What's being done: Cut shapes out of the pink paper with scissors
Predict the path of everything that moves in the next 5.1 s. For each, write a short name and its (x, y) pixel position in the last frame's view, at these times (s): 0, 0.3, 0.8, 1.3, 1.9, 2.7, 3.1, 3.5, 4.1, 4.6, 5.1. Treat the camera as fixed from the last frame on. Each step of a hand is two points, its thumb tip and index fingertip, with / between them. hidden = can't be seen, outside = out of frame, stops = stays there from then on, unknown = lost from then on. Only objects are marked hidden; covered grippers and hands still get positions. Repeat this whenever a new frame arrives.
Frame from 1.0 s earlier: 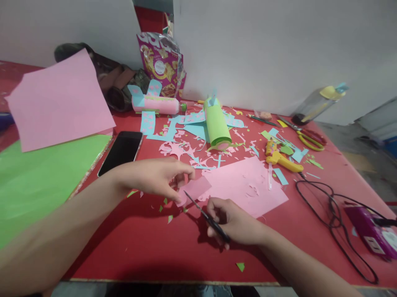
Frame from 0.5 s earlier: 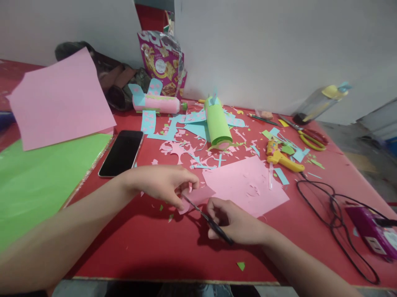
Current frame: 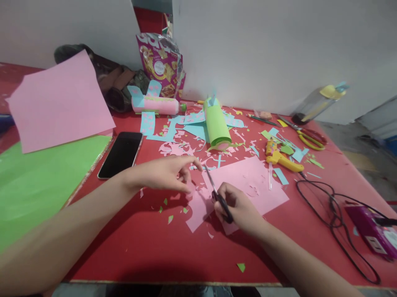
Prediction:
black-handled scissors: (218, 196) (233, 184) (236, 182) (228, 187) (230, 184) (226, 185) (225, 187) (231, 181) (229, 182) stops
small pink paper cutout: (191, 189) (212, 189) (217, 191) (215, 196) (217, 190) (216, 194) (215, 196) (216, 191) stops
left hand: (194, 192)/(203, 175) (213, 188)/(208, 184) (220, 186)/(215, 193) (215, 192)/(210, 201) (214, 187)/(209, 197) (212, 191)/(203, 199) (213, 192)/(205, 201) (212, 186)/(207, 197) (213, 187)/(209, 197) (210, 184)/(204, 197) (210, 185)/(205, 196)
right hand: (211, 203)/(225, 201) (219, 192)/(234, 187) (221, 190)/(237, 183) (216, 197)/(230, 186) (217, 192)/(232, 185) (216, 201)/(230, 186) (217, 201)/(228, 187) (219, 191)/(233, 182) (216, 191)/(231, 182) stops

